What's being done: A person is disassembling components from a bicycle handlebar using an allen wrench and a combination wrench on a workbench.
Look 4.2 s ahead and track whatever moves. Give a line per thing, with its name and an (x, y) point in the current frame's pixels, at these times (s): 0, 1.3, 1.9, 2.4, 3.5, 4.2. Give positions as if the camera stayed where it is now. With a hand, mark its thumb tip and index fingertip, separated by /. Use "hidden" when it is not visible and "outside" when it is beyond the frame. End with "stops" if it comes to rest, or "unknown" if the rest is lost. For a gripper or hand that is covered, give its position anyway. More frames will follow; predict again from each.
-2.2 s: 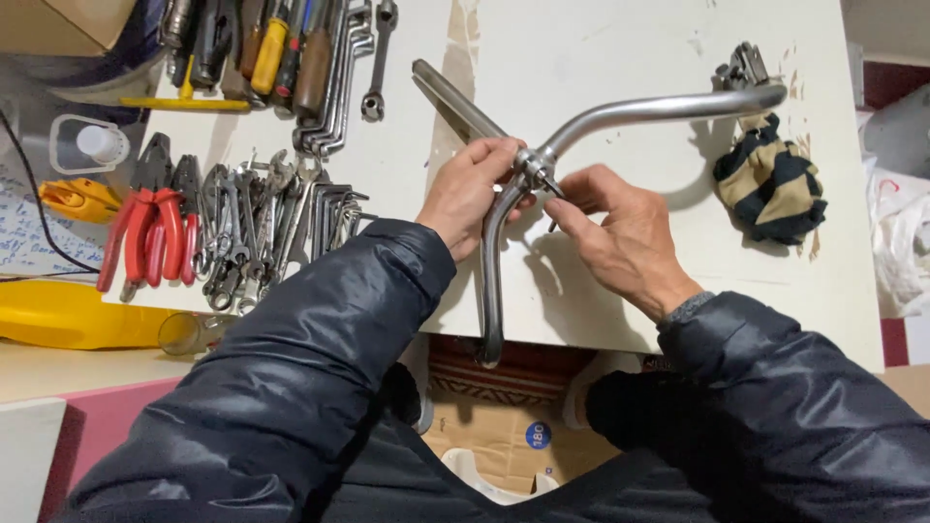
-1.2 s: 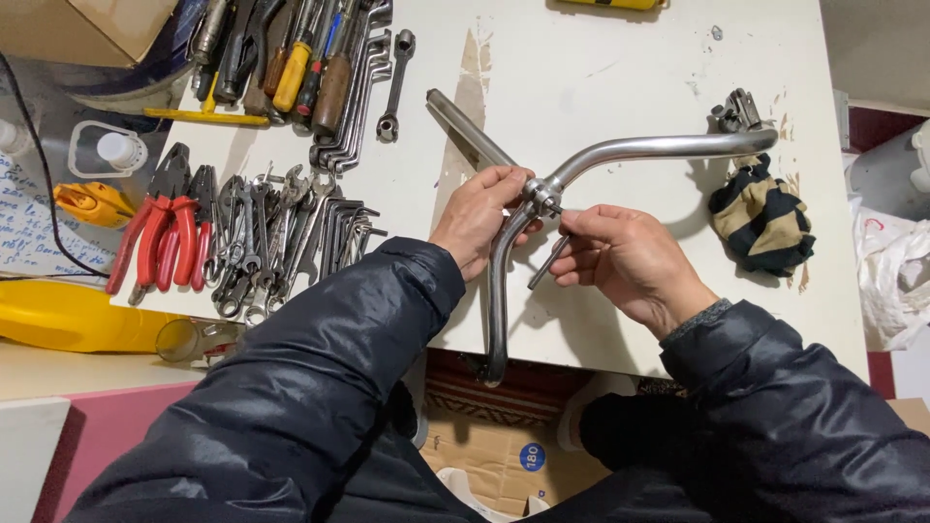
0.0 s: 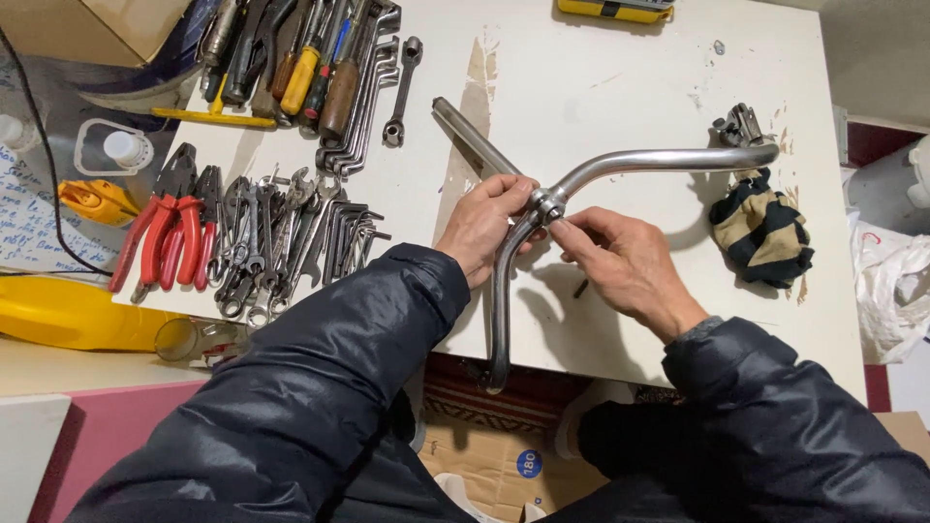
steel clamp bolt: (552, 214) (550, 213) (552, 214) (552, 216) (620, 239) hidden
left hand: (530, 180)/(536, 188) (531, 182)/(536, 187) (528, 180)/(534, 189) (530, 182)/(536, 190) (535, 170)/(541, 196) (562, 184)/(554, 209)
right hand: (556, 222)/(557, 232) (553, 219)/(561, 226) (551, 219)/(562, 220) (548, 220)/(562, 220) (625, 233)/(639, 223) (550, 209)/(555, 196)

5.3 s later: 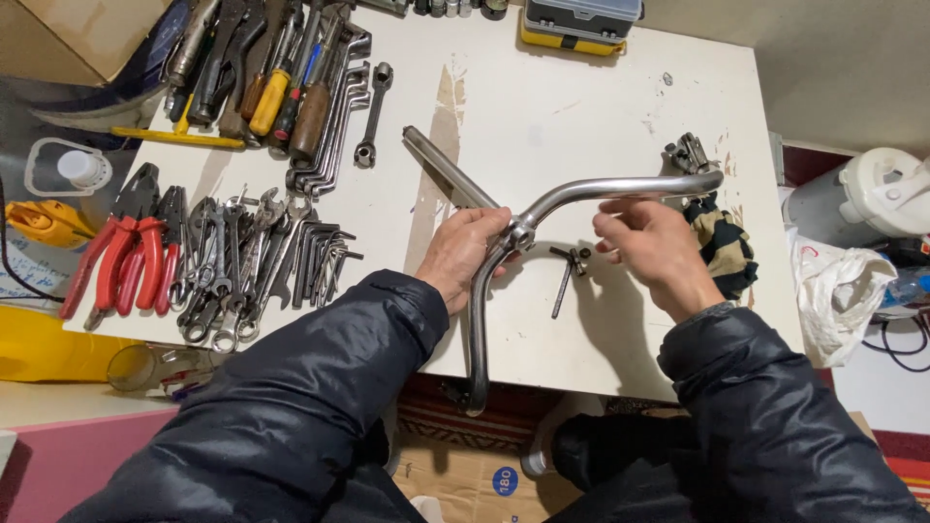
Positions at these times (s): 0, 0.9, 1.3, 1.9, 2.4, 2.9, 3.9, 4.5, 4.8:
chrome bicycle handlebar with stem: (519, 232) (536, 226) (558, 226) (589, 181) (594, 162) (613, 162) (631, 145) (651, 190) (652, 207)
left hand: (508, 211)/(501, 218) (522, 200)/(522, 217) (554, 202)/(559, 225) (585, 167)/(588, 184) (588, 169)/(591, 173) (599, 177)/(602, 174) (618, 156)/(601, 133) (637, 215)/(613, 137) (629, 235)/(606, 162)
right hand: (596, 219)/(598, 211) (682, 161)/(646, 177) (712, 152)/(673, 172) (750, 137)/(705, 156) (746, 131)/(704, 141) (763, 124)/(723, 132) (764, 127)/(737, 134) (734, 132)/(669, 156) (698, 149)/(644, 173)

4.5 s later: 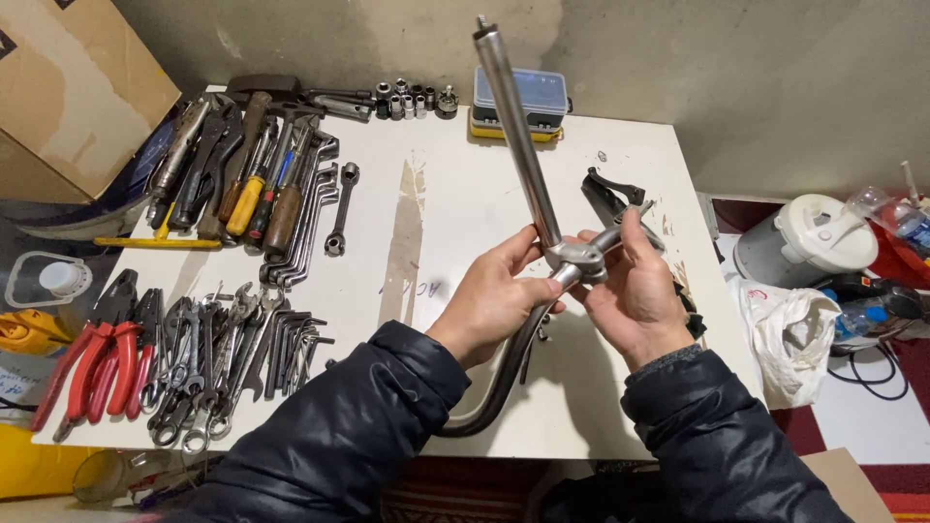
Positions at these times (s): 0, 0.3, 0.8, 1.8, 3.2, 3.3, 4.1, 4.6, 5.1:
chrome bicycle handlebar with stem: (577, 263) (580, 277) (587, 272) (592, 266) (588, 219) (586, 215) (515, 198) (501, 199) (501, 199)
left hand: (562, 288)/(539, 221) (561, 304)/(539, 240) (547, 344)/(543, 323) (562, 324)/(541, 342) (547, 245)/(550, 278) (547, 240)/(551, 273) (478, 210)/(495, 244) (460, 210)/(480, 242) (467, 225)/(470, 244)
right hand: (638, 210)/(591, 231) (610, 226)/(571, 247) (624, 226)/(586, 248) (624, 220)/(602, 246) (625, 191)/(592, 208) (625, 188)/(590, 205) (552, 215)/(532, 218) (542, 339)/(538, 312) (534, 308)/(532, 291)

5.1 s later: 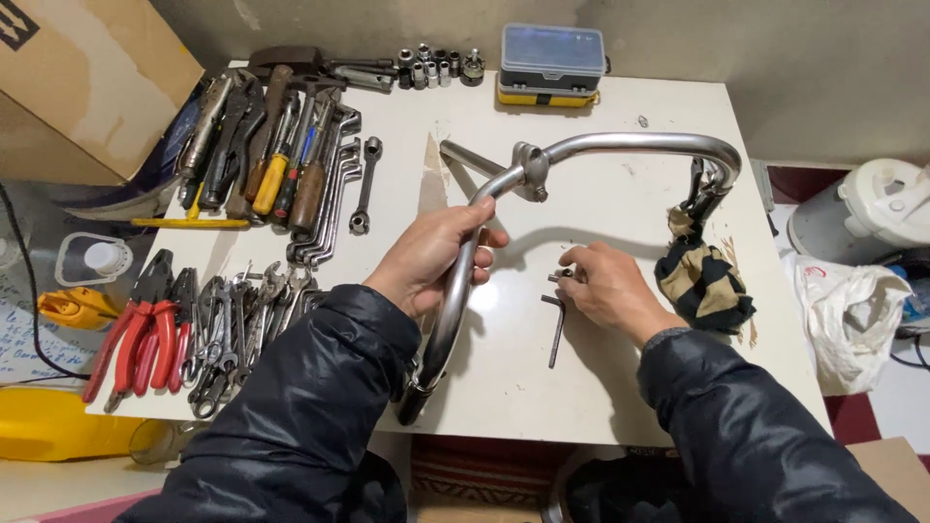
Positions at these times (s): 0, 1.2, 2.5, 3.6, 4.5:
black allen wrench: (558, 328) (508, 257) (341, 340) stops
left hand: (492, 197)/(496, 218) (451, 228)/(471, 240) (356, 360)/(334, 372) (299, 351)/(293, 357) (258, 344)/(254, 346)
right hand: (564, 284)/(562, 267) (552, 217)/(551, 192) (533, 242)/(527, 230) (548, 238)/(542, 230) (538, 255)/(531, 247)

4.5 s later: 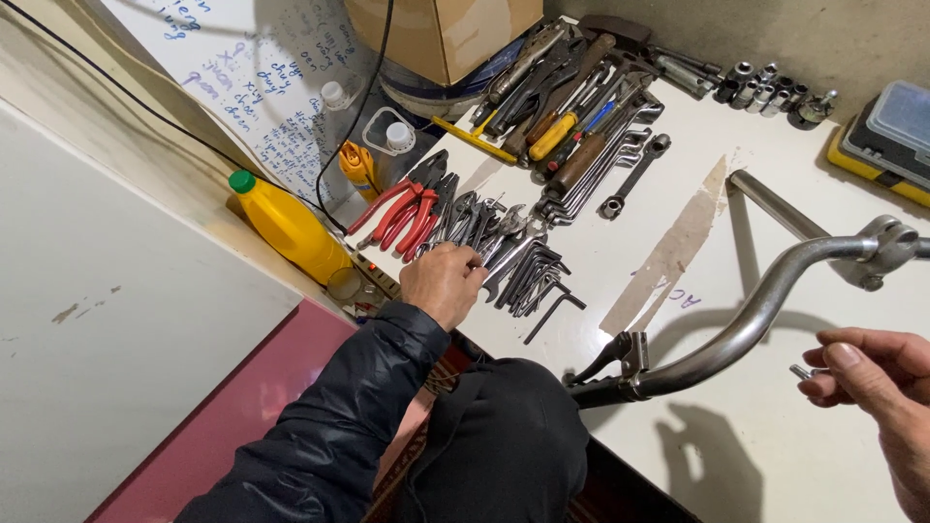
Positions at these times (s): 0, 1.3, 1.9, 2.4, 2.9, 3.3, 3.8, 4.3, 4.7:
left hand: (484, 268)/(476, 267) (503, 297)/(493, 291) (454, 241)/(456, 241) (491, 263)/(471, 254) (485, 267)/(468, 266) (477, 261)/(467, 270) (489, 266)/(481, 272) (548, 225)/(543, 226) (548, 222)/(559, 216)
right hand: (838, 351)/(825, 337) (821, 354)/(809, 340) (819, 354)/(807, 341) (812, 355)/(801, 343) (806, 354)/(796, 342) (802, 355)/(793, 342) (790, 359)/(781, 344) (775, 365)/(770, 351) (760, 367)/(753, 360)

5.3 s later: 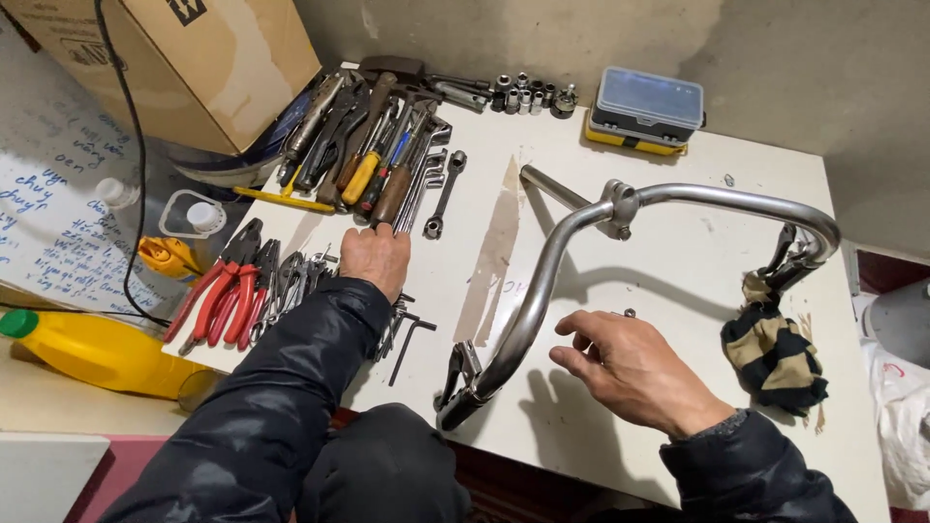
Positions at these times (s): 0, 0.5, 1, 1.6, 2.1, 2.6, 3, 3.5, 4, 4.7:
chrome offset ring wrench: hidden hidden hidden (411, 210) (469, 222) (616, 261) (680, 285) (745, 315) (651, 315) (595, 305)
left hand: (389, 255)/(395, 246) (391, 250)/(396, 250) (410, 251)/(398, 244) (412, 257)/(404, 270) (452, 271)/(455, 274) (576, 324)/(571, 341) (643, 349)/(628, 370) (618, 244)/(604, 233) (582, 217)/(579, 226) (576, 218)/(581, 225)
right hand: (553, 352)/(557, 338) (555, 359)/(558, 338) (552, 360)/(556, 339) (555, 359)/(560, 336) (601, 275)/(584, 274) (718, 248)/(658, 214) (714, 252)/(668, 219) (758, 263)/(743, 243) (660, 260)/(652, 248) (632, 244)/(616, 247)

